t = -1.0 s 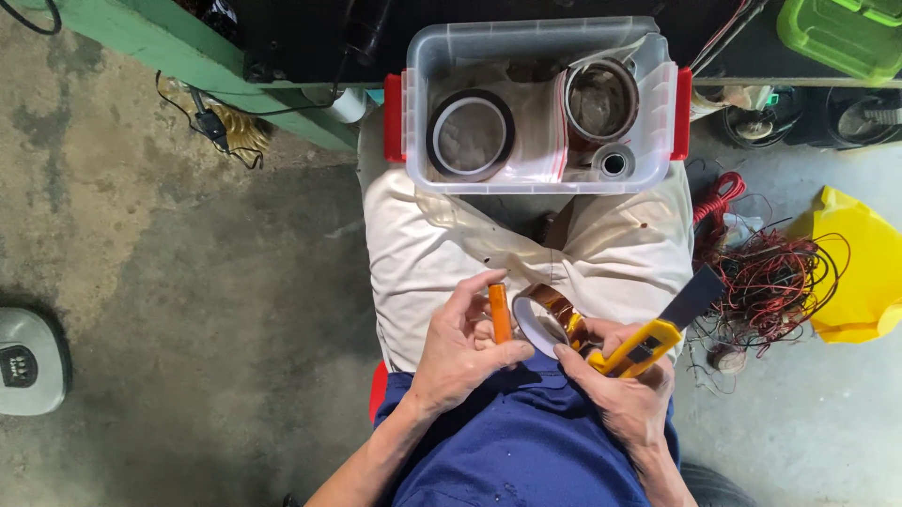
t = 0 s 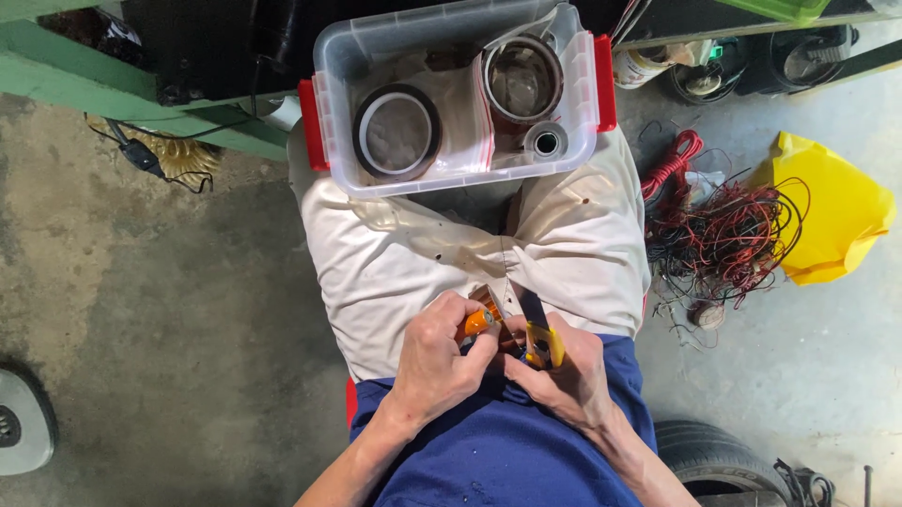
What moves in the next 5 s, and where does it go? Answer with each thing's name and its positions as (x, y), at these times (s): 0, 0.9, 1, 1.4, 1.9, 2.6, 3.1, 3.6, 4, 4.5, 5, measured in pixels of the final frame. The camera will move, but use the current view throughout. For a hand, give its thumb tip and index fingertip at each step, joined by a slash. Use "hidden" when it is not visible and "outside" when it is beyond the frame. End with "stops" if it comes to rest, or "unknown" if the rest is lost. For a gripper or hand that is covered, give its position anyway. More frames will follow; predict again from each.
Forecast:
orange cylindrical battery: (476, 323) (466, 312) (466, 314) (472, 314) (468, 330) (457, 304) (484, 299) (485, 298) (485, 300) (483, 302) (495, 300)
amber tape roll with white core: (492, 313) (495, 303) (493, 303) (490, 302) (496, 310) (496, 329) stops
yellow utility knife: (541, 335) (541, 298) (539, 298) (529, 295) (528, 321) (584, 311) (558, 286) (569, 276) (566, 270) (563, 265) (584, 274)
left hand: (485, 328)/(479, 324) (485, 317)/(488, 294) (477, 322)/(487, 302) (474, 327)/(479, 313) (481, 332)/(485, 335) (462, 328)/(469, 276) (474, 316)/(473, 284) (473, 316)/(470, 290) (473, 315)/(471, 291) (471, 314)/(470, 294) (494, 332)/(488, 293)
right hand: (497, 356)/(509, 328) (498, 333)/(508, 341) (500, 334)/(513, 344) (499, 330)/(511, 347) (497, 337)/(490, 310) (496, 325)/(541, 349) (477, 313)/(517, 338) (486, 309)/(529, 330) (482, 310)/(525, 324) (491, 312)/(531, 318) (487, 307)/(537, 317)

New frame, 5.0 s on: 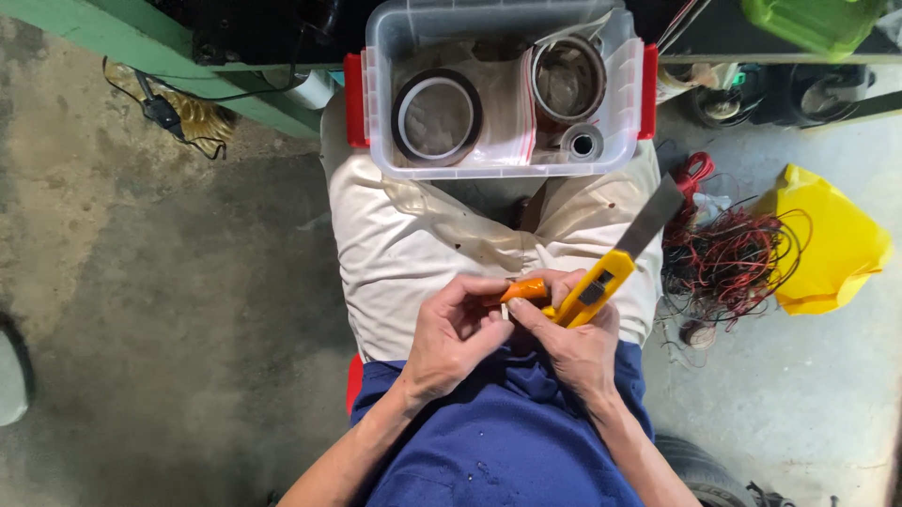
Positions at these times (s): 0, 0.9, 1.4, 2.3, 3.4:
orange cylindrical battery: (517, 292) (560, 297) (550, 295) (559, 309) (572, 304)
amber tape roll with white core: (516, 327) (537, 344) (531, 358) (553, 371) (552, 369)
yellow utility knife: (609, 275) (686, 279) (675, 324) (676, 362) (653, 336)
left hand: (513, 323)/(510, 284) (551, 306)/(556, 284) (545, 303)/(550, 284) (551, 321)/(561, 302) (564, 323)/(567, 294)
right hand: (508, 298)/(557, 312) (560, 311)/(614, 319) (563, 310)/(605, 333) (573, 313)/(613, 352) (593, 319)/(605, 301)

